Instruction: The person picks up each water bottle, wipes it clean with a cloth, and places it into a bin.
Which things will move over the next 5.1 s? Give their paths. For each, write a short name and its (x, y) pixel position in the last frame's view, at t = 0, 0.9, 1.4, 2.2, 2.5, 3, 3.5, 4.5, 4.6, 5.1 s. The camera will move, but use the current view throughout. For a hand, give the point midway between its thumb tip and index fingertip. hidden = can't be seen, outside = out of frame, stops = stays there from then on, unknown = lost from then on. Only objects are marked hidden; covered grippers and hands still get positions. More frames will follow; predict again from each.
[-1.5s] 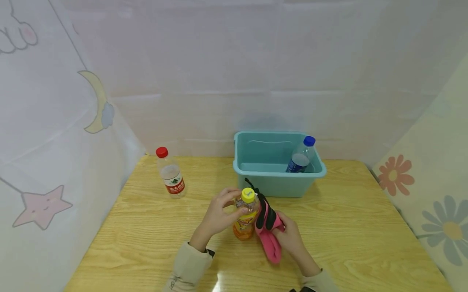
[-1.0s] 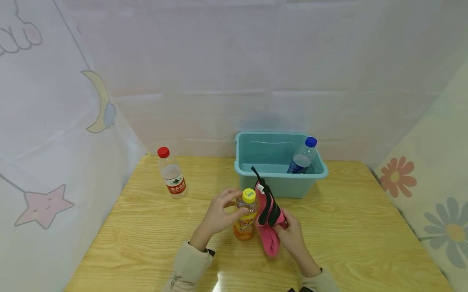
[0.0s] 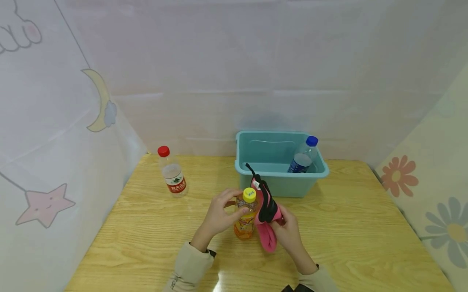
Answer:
pink cloth with black trim: (267, 216) (263, 223) (264, 225) (273, 214) (272, 212) (269, 214) (267, 218) (265, 227) stops

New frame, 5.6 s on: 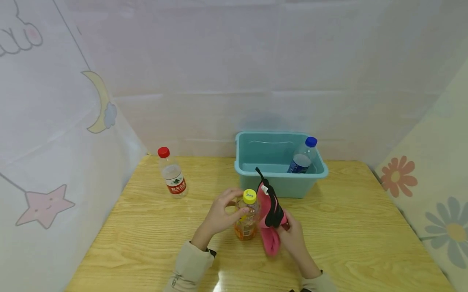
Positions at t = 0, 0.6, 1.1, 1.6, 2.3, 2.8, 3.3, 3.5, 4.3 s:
pink cloth with black trim: (271, 218) (269, 211) (267, 213) (266, 218) (264, 225) (264, 226) (265, 227) (266, 226) (270, 215)
right hand: (279, 218) (276, 211) (274, 213) (272, 217) (268, 220) (268, 221) (270, 222) (273, 222) (279, 216)

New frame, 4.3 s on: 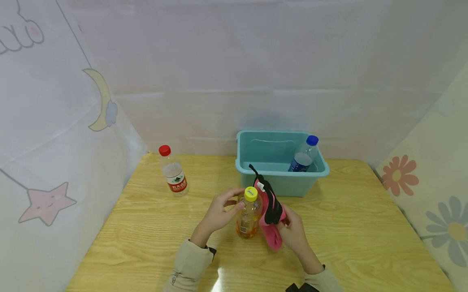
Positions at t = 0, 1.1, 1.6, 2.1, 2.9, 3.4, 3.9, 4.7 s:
pink cloth with black trim: (271, 213) (268, 213) (266, 219) (264, 225) (267, 221) (270, 213) (269, 209) (267, 215)
right hand: (280, 215) (274, 212) (271, 216) (269, 218) (274, 220) (278, 214) (277, 212) (273, 212)

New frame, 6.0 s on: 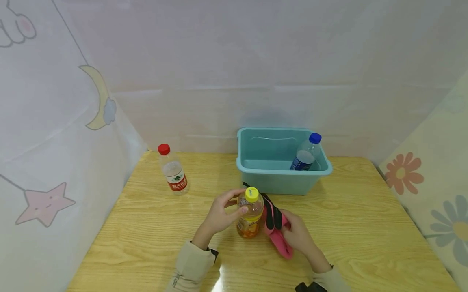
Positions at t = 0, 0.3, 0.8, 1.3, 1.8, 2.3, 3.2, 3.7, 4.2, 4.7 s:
yellow-capped bottle: (250, 213) (250, 214) (249, 214) (249, 214) (249, 214) (249, 214) (251, 215) (253, 214) (259, 203) (272, 179)
pink cloth with black trim: (276, 227) (286, 229) (299, 232) (293, 239) (297, 241) stops
left hand: (252, 200) (252, 200) (252, 201) (252, 201) (252, 201) (252, 200) (254, 202) (259, 203) (264, 192) (272, 167)
right hand: (283, 221) (298, 226) (311, 232) (303, 242) (302, 231) (330, 192) (334, 168) (329, 166) stops

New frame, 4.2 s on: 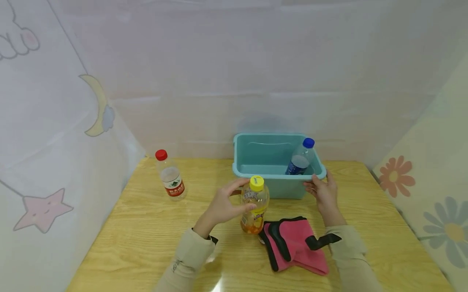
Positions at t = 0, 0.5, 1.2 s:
yellow-capped bottle: (254, 206) (265, 181) (275, 144)
left hand: (259, 194) (265, 169) (275, 134)

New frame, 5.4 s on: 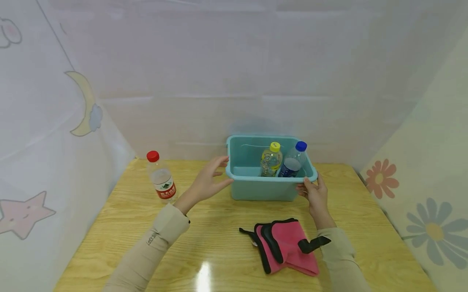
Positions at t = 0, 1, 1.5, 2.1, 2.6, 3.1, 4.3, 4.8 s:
pink cloth with black trim: (284, 246) (284, 246) (284, 246) (284, 246) (284, 246) (277, 244) (284, 239) (285, 235)
red-capped water bottle: (162, 178) (162, 178) (162, 178) (162, 178) (162, 180) (162, 180) (179, 184) (188, 187)
left hand: (236, 169) (197, 184) (170, 180) (156, 178) (160, 174) (162, 173) (180, 179) (189, 182)
right hand: (317, 173) (317, 174) (323, 184) (294, 229) (286, 247) (280, 249) (289, 235) (289, 230)

